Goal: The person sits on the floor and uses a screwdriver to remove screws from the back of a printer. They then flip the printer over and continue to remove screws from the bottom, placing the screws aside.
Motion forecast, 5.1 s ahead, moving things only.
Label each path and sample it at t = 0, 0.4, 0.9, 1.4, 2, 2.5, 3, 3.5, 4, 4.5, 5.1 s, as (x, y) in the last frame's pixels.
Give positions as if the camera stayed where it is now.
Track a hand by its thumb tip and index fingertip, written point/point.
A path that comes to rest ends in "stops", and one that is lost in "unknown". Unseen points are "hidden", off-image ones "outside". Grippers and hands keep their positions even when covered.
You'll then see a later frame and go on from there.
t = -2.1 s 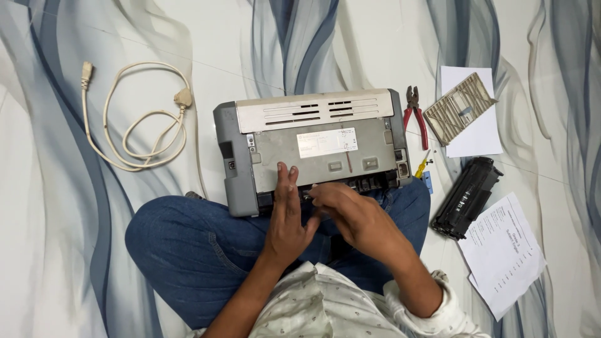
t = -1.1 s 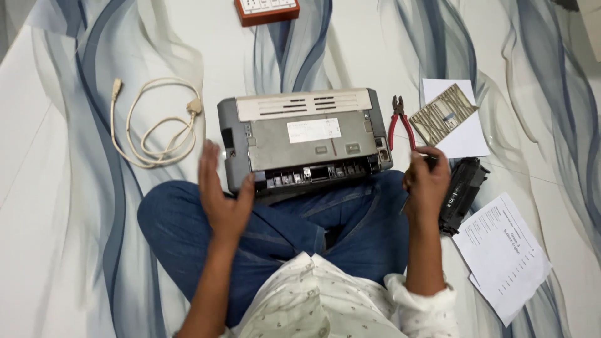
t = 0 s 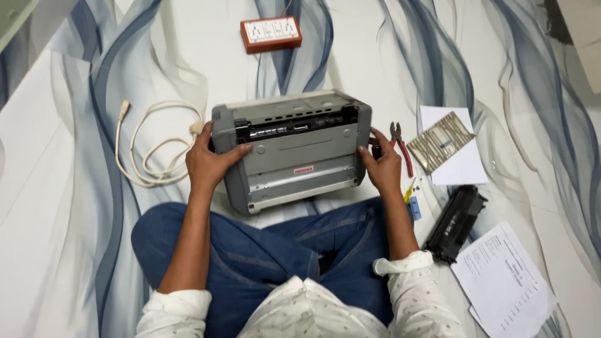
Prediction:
black-handled screwdriver: (377, 151) (370, 161) (363, 172) (366, 182) (366, 187) (358, 200) (349, 213) (348, 189) (321, 171) (317, 166) (327, 165)
left hand: (249, 150)/(213, 123) (242, 135)/(211, 114) (236, 117)/(217, 106) (237, 111)/(218, 108) (233, 118)/(224, 112) (249, 144)/(207, 112) (285, 182)/(286, 166) (331, 196)/(334, 190) (310, 172)/(310, 168) (307, 168)/(308, 162) (404, 209)/(416, 187)
right hand: (361, 150)/(372, 130) (355, 155)/(363, 140) (338, 179)/(360, 146) (342, 193)/(368, 157) (345, 190)/(365, 163) (345, 184)/(360, 164) (349, 196)/(348, 181) (362, 183)/(362, 175) (336, 177)/(337, 164) (333, 168)/(332, 155) (419, 191)/(403, 172)

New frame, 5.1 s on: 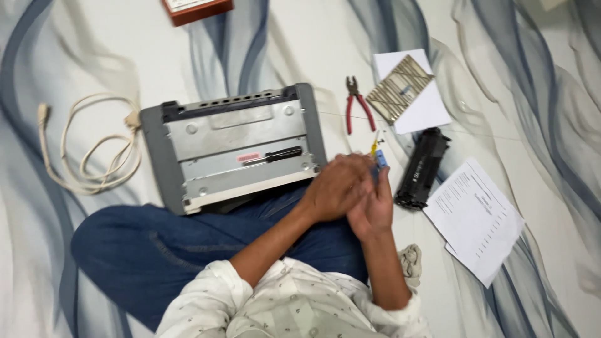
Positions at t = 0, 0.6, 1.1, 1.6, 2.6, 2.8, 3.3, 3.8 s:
small metal screw: hidden hidden hidden (396, 128) (301, 199) (299, 199) (296, 198) (291, 199)
left hand: (363, 191)/(371, 164) (394, 187)/(399, 169) (392, 175)/(394, 167) (391, 172)/(394, 165) (296, 205)/(299, 197) (293, 204)/(296, 197) (292, 204)/(294, 197) (288, 201)/(290, 197)
right hand: (372, 170)/(355, 151) (394, 151)/(395, 148) (386, 134)/(389, 133) (396, 133)/(396, 132) (307, 200)/(302, 203) (305, 199)/(300, 201) (302, 199)/(298, 202) (297, 201)/(295, 196)

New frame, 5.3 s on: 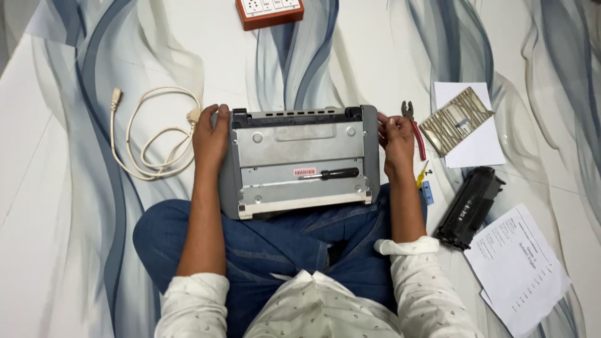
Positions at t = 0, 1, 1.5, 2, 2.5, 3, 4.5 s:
left hand: (225, 107)/(213, 105) (339, 223)/(344, 214) (354, 225)/(355, 223) (380, 215)/(383, 208) (376, 198)/(380, 193) (223, 123)/(205, 109) (229, 109)/(220, 109)
right hand: (391, 118)/(387, 120) (367, 218)/(366, 212) (363, 225)/(362, 219) (437, 176)/(438, 174) (431, 178)/(432, 177) (439, 158)/(440, 156) (326, 186)/(324, 171)

